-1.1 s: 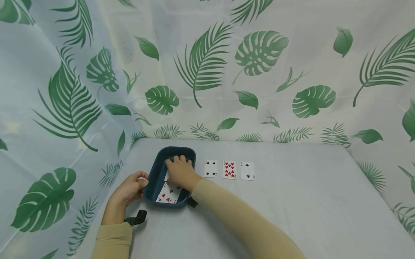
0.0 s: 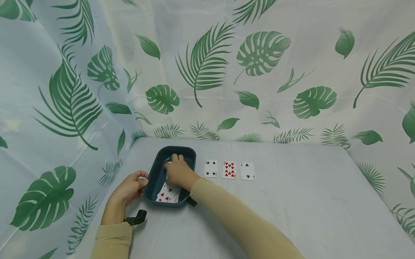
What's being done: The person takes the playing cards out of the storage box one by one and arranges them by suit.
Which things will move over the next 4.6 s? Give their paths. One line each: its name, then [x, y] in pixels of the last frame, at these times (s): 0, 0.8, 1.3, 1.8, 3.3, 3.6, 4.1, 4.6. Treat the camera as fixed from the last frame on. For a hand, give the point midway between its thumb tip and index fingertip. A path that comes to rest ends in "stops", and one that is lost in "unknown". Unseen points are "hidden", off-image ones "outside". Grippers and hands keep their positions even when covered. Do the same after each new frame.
three of diamonds card: [170, 173] [172, 166] [169, 165] [175, 168] [236, 174] [252, 175] [265, 174] [266, 173]
right hand: [173, 173] [174, 165] [171, 164] [176, 166] [237, 173] [253, 174] [266, 173] [267, 172]

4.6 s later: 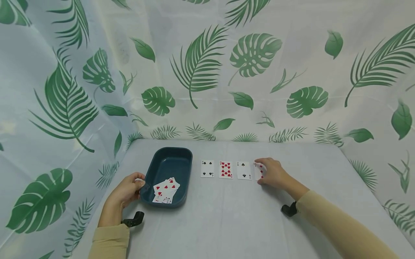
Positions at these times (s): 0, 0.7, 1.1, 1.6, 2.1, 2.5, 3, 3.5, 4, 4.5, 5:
right hand: [262, 171] [247, 170] [224, 175] [197, 181] [174, 183] [165, 182] [164, 182] [165, 187] [165, 187] [161, 181] [159, 182]

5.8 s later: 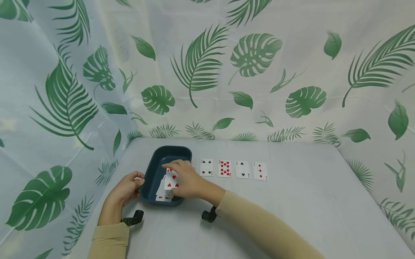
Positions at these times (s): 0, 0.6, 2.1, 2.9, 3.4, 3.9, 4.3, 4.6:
five of hearts card: [172, 179] [194, 180] [224, 189] stops
right hand: [174, 177] [196, 179] [227, 185] [216, 183] [198, 181] [177, 180] [167, 179] [163, 180]

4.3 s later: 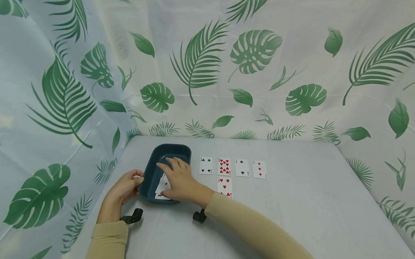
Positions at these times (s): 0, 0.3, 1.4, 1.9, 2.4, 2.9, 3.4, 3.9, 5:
ace of diamonds card: [166, 184] [166, 184] [164, 185] [164, 182] [163, 178] [171, 177] [190, 176] [213, 182] [256, 188]
right hand: [166, 178] [163, 179] [165, 183] [164, 179] [162, 177] [170, 176] [190, 174] [214, 180] [257, 186]

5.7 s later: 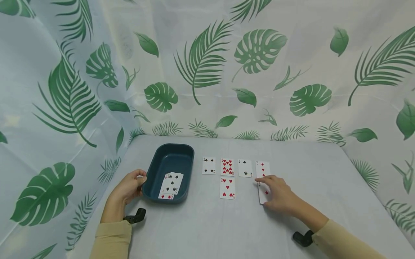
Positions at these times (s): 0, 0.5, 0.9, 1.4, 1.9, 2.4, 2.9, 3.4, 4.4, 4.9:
right hand: [266, 191] [259, 184] [241, 182] [213, 180] [186, 176] [172, 178] [169, 180] [173, 183] stops

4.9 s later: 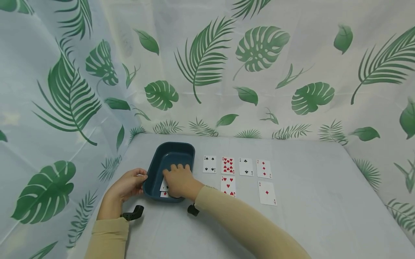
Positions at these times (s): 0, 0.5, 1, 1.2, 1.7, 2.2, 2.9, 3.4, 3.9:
five of spades card: [169, 183] [169, 185] [169, 187] [169, 187] [168, 188] [167, 187] [166, 182] [166, 180] [180, 174]
right hand: [175, 182] [173, 181] [173, 182] [171, 183] [173, 182] [171, 184] [171, 180] [170, 178] [186, 174]

